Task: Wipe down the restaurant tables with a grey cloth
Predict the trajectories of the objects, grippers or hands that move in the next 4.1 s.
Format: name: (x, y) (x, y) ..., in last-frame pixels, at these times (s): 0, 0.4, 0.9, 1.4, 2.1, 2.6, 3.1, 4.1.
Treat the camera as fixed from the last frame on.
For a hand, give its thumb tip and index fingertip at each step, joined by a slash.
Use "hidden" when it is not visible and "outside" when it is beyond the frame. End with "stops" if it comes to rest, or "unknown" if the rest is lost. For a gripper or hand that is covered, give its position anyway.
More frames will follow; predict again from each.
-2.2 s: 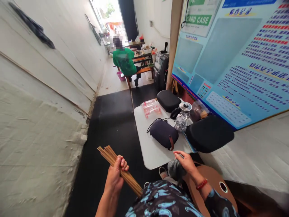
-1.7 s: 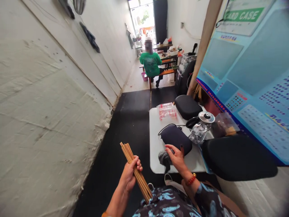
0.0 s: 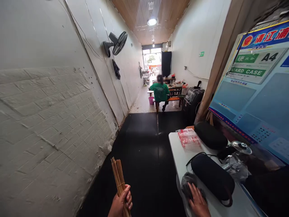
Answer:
bundle of wooden skewers: (121, 188) (123, 175) (164, 143) (182, 137) (190, 141) (179, 144) (174, 146) hidden
grey cloth: (190, 184) (190, 186) (189, 156) (254, 200) (238, 206) (202, 175) (200, 167) hidden
left hand: (131, 185)/(129, 187) (132, 170)/(129, 174) (172, 144)/(166, 145) (190, 141)/(184, 141) (199, 144)/(192, 143) (186, 145)/(182, 146) (180, 151)/(176, 152) (178, 164)/(179, 165)
right hand: (193, 200)/(190, 186) (190, 202)/(189, 188) (188, 172)/(185, 160) outside/(259, 205) outside/(230, 211) (199, 196)/(190, 178) unknown

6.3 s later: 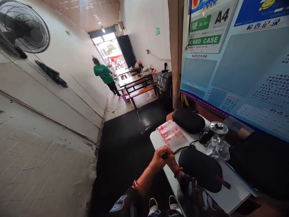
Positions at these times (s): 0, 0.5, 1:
left hand: (175, 157)/(171, 157) (175, 151)/(171, 152) (176, 150)/(172, 152)

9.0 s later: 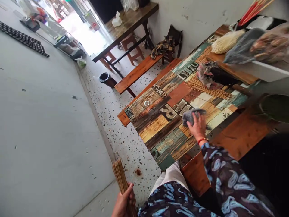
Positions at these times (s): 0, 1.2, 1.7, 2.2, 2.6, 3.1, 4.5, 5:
bundle of wooden skewers: (124, 188) hidden (114, 183) (84, 192) (89, 183) (93, 181) (86, 187) (86, 186)
grey cloth: (193, 118) (166, 87) (139, 109) (129, 130) (174, 133) (141, 125) (140, 134) (152, 154)
right hand: (188, 124)/(192, 116) (163, 87)/(167, 80) (138, 113)/(135, 108) (132, 131)/(129, 126) (173, 134)/(179, 127) (140, 130)/(139, 123) (139, 139)/(141, 131) (149, 160)/(147, 152)

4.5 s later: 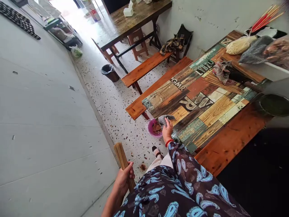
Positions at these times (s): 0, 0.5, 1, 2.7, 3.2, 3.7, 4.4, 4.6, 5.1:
bundle of wooden skewers: (125, 167) (120, 168) (117, 176) hidden hidden hidden (138, 153) (125, 159) (114, 159)
grey cloth: (165, 121) (177, 139) (156, 114) (208, 102) (221, 77) (210, 101) (209, 124) (188, 137) (170, 131)
left hand: (134, 161)/(131, 164) (128, 162)/(127, 165) (124, 170)/(124, 173) unknown
right hand: (164, 125)/(165, 118) (175, 145)/(172, 138) (161, 116)/(156, 110) (212, 108)/(211, 99) (219, 80)/(221, 74) (204, 107)/(203, 98) (209, 128)/(207, 120) (189, 145)/(187, 136) (175, 136)/(173, 127)

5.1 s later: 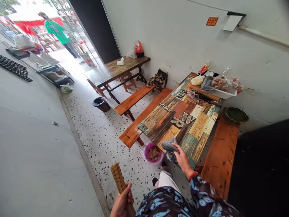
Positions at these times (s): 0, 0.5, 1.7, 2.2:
bundle of wooden skewers: (122, 190) (129, 156) (131, 148) (128, 151)
grey cloth: (171, 148) (184, 129) (178, 121) (149, 137)
left hand: (132, 182)/(130, 185) (137, 152)/(135, 160) (138, 145)/(135, 151) (137, 148)/(133, 153)
right hand: (176, 152)/(173, 144) (179, 131)/(180, 126) (182, 123)/(181, 118) (154, 140)/(149, 135)

